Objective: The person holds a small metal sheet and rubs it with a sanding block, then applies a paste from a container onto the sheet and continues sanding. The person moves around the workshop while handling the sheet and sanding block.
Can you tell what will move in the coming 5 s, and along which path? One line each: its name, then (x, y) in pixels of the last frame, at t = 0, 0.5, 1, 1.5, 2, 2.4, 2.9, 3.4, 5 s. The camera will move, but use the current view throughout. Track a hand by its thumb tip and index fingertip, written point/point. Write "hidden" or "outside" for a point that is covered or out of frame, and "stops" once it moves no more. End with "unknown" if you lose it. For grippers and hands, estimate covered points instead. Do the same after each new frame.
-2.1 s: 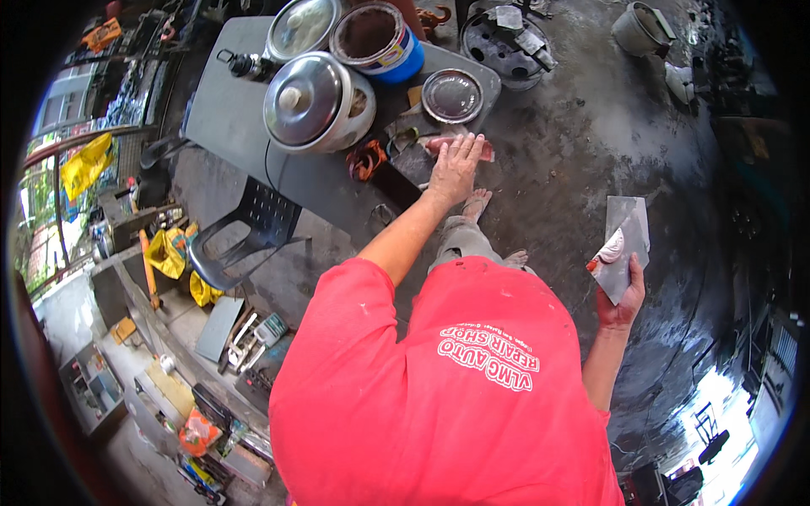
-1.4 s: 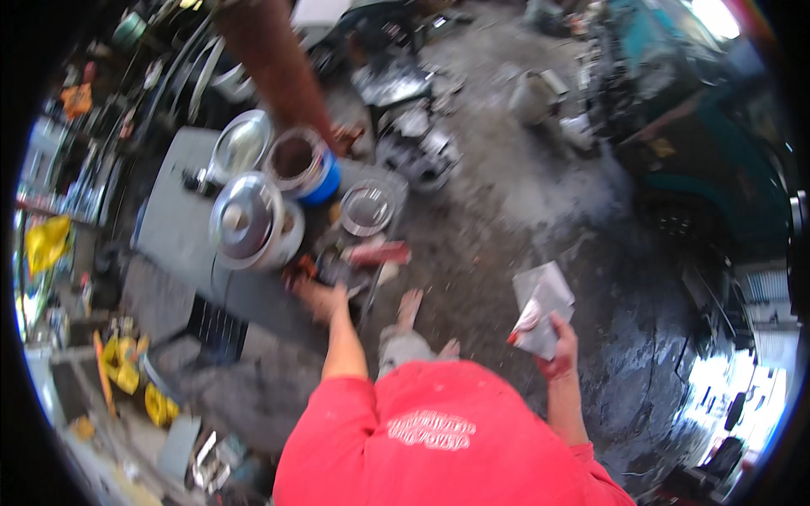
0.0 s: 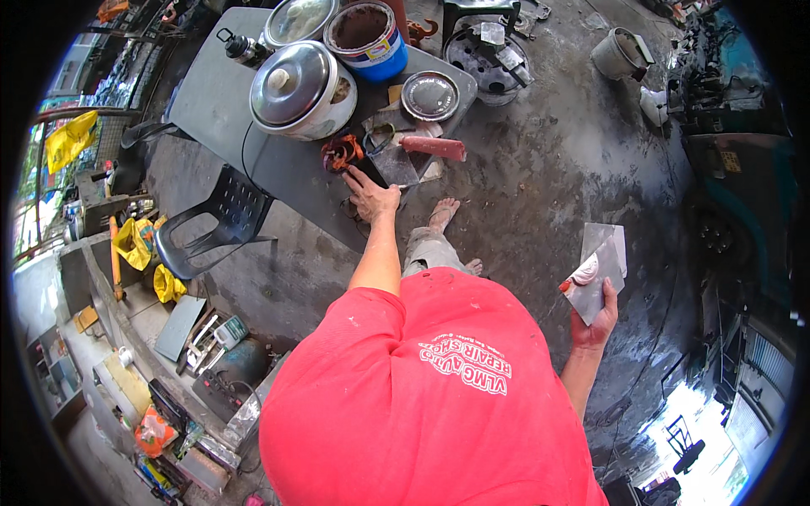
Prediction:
metal mixing sheet with filler paste: (591, 283) (594, 292) (596, 300) (564, 337) (537, 358) (490, 342) (501, 369) (542, 405) (571, 421)
metal putty spreader with dark grip: (604, 238) (605, 243) (607, 248) (584, 287) (557, 312) (512, 287) (536, 328) (541, 409) (510, 412)
left hand: (392, 189)/(349, 167) (392, 189)/(346, 171) (376, 207)/(340, 193) (524, 296)/(525, 290) (372, 204)/(383, 170) (447, 238)/(475, 243) (504, 323)/(530, 310) (522, 387)/(547, 409) (508, 415)/(514, 404)

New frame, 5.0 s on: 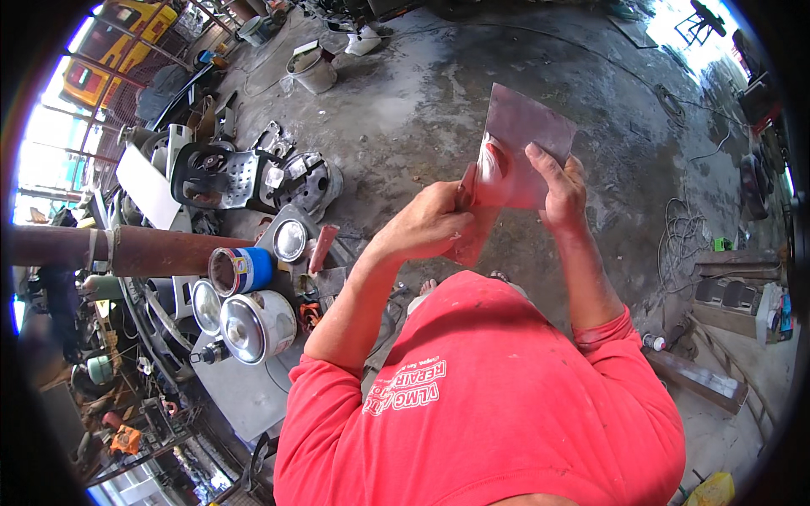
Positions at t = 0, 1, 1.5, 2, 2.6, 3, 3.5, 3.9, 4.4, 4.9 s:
metal mixing sheet with filler paste: (521, 149) (555, 155) (505, 147) (575, 84) (583, 58) (560, 70) (563, 88) (555, 77) (571, 106) (568, 67)
metal putty spreader with dark grip: (471, 225) (473, 213) (407, 137) (519, 125) (558, 56) (541, 57) (501, 63) (517, 100) (510, 74) (538, 72)
left hand: (463, 228)/(470, 220) (463, 230)/(484, 211) (399, 165)/(404, 135) (512, 134)/(537, 109) (558, 79)/(561, 49) (534, 78)/(546, 58) (498, 94)/(519, 67) (518, 126)/(532, 106) (522, 97)/(529, 69) (537, 96)/(551, 74)
right hand: (527, 166)/(523, 148) (567, 154)/(553, 148) (520, 153)/(509, 146) (591, 87)/(577, 82) (594, 67)/(580, 62) (572, 81)/(553, 77) (579, 84)/(566, 83) (563, 83)/(558, 73) (579, 107)/(570, 103) (574, 75)/(561, 77)

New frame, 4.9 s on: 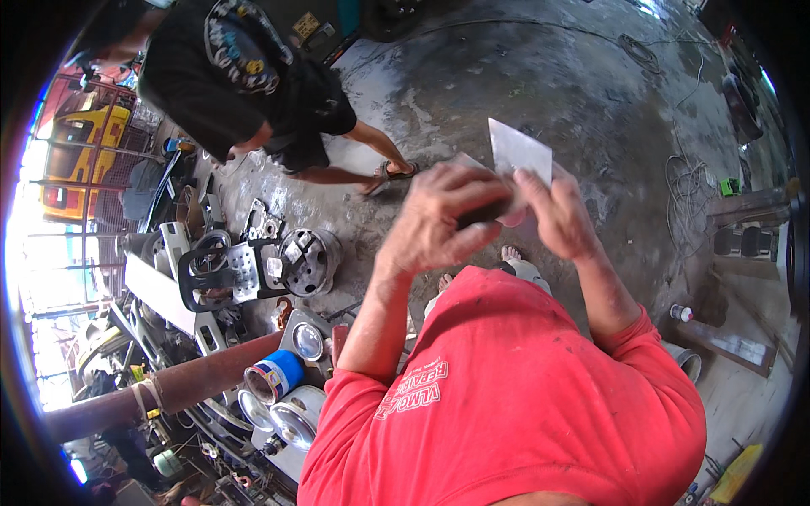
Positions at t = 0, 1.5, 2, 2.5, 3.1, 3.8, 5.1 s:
metal mixing sheet with filler paste: (520, 162) (479, 127) (475, 142) (467, 140) (492, 137) (506, 121) (455, 128)
metal putty spreader with dark grip: (481, 196) (447, 188) (419, 195) (433, 195) (445, 229) (455, 200) (410, 192)
left hand: (485, 234)/(498, 192) (428, 251)/(442, 191) (417, 252)/(432, 199) (446, 233)/(457, 196) (437, 270)/(448, 237) (426, 276)/(458, 216) (409, 264)/(420, 204)
right hand: (529, 179)/(514, 175) (490, 143)/(465, 143) (484, 135)/(465, 132) (472, 128)/(460, 128) (494, 142)/(480, 137) (521, 124)/(500, 118) (469, 133)/(447, 133)

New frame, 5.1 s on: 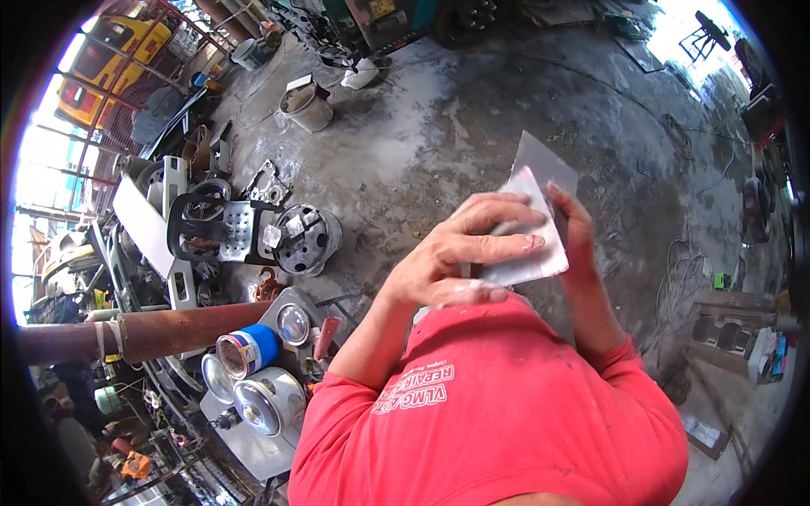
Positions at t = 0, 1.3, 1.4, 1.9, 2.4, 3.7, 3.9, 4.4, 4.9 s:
metal mixing sheet with filler paste: (545, 175) (542, 196) (539, 214) (520, 209) (533, 202) (520, 208) (515, 190) (506, 192) (499, 173)
metal putty spreader with dark grip: (520, 233) (497, 215) (450, 201) (473, 208) (487, 219) (439, 211) (437, 190) (371, 190) (442, 241)
left hand: (493, 299)/(530, 248) (491, 264)/(511, 219) (467, 232)/(481, 195) (473, 248)/(491, 218) (483, 269)/(503, 226) (458, 242)/(465, 203) (448, 227)/(456, 192) (365, 207)/(373, 167) (448, 263)/(466, 248)
right hand: (557, 185)/(535, 176) (556, 196)/(529, 189) (556, 206)/(535, 196) (528, 214)/(514, 210) (549, 201)/(520, 196) (543, 204)/(518, 207) (528, 187)/(512, 185) (524, 181)/(505, 186) (514, 158)/(507, 160)

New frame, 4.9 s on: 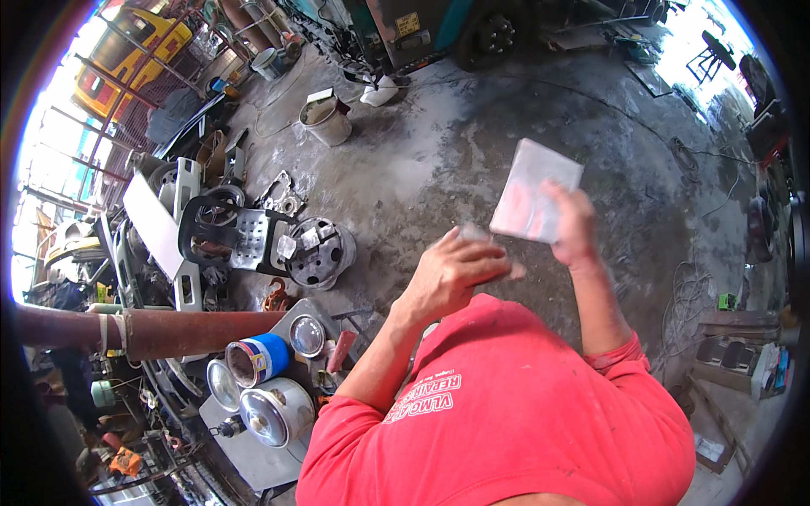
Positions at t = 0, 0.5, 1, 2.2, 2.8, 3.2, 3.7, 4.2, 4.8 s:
metal mixing sheet with filler paste: (537, 192) (515, 183) (531, 110) (512, 7) (518, 0) outside (487, 6) (437, 30) (412, 47)
metal putty spreader with dark grip: (485, 254) (485, 216) (494, 113) (498, 12) (495, 6) (520, 11) (459, 6) (436, 20) (410, 68)
left hand: (490, 276)/(508, 261) (485, 303)/(512, 223) (513, 144)/(512, 114) (510, 23)/(509, 12) (514, 12)/(502, 1) (534, 17)/(525, 8) (474, 10)/(463, 2) (451, 21)/(440, 17) (423, 70)/(417, 63)
right hand: (552, 179)/(543, 181) (519, 203)/(505, 199) (539, 110)/(526, 119) (517, 7)/(512, 16) outside outside (487, 2)/(483, 8) (440, 27)/(437, 31) (415, 47)/(410, 50)

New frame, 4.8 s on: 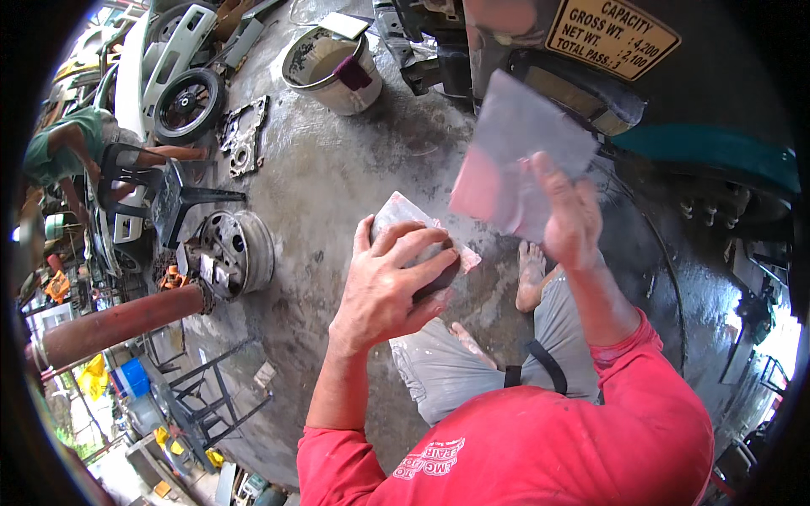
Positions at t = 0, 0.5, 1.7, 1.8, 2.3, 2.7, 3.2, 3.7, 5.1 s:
metal mixing sheet with filler paste: (521, 156) (530, 168) (515, 174) (517, 181) (540, 187) (543, 185) (533, 182) stops
metal putty spreader with dark grip: (421, 248) (436, 198) (444, 32) (453, 4) (438, 5) (453, 41) (461, 29) outside (461, 9)
left hand: (443, 299)/(457, 253) (465, 230)/(469, 195) (502, 65)/(513, 32) (506, 47)/(517, 15) (491, 48)/(512, 12) (501, 69)/(524, 41) (508, 64)/(529, 41) (504, 38)/(523, 2) (500, 56)/(529, 35)
right hand: (526, 175)/(507, 156) (536, 184)/(534, 163) (526, 172)/(514, 170) (529, 178)/(513, 173) (558, 184)/(540, 169) (559, 182)/(542, 165) (549, 180)/(532, 158) (546, 182)/(529, 161) (548, 182)/(530, 169)

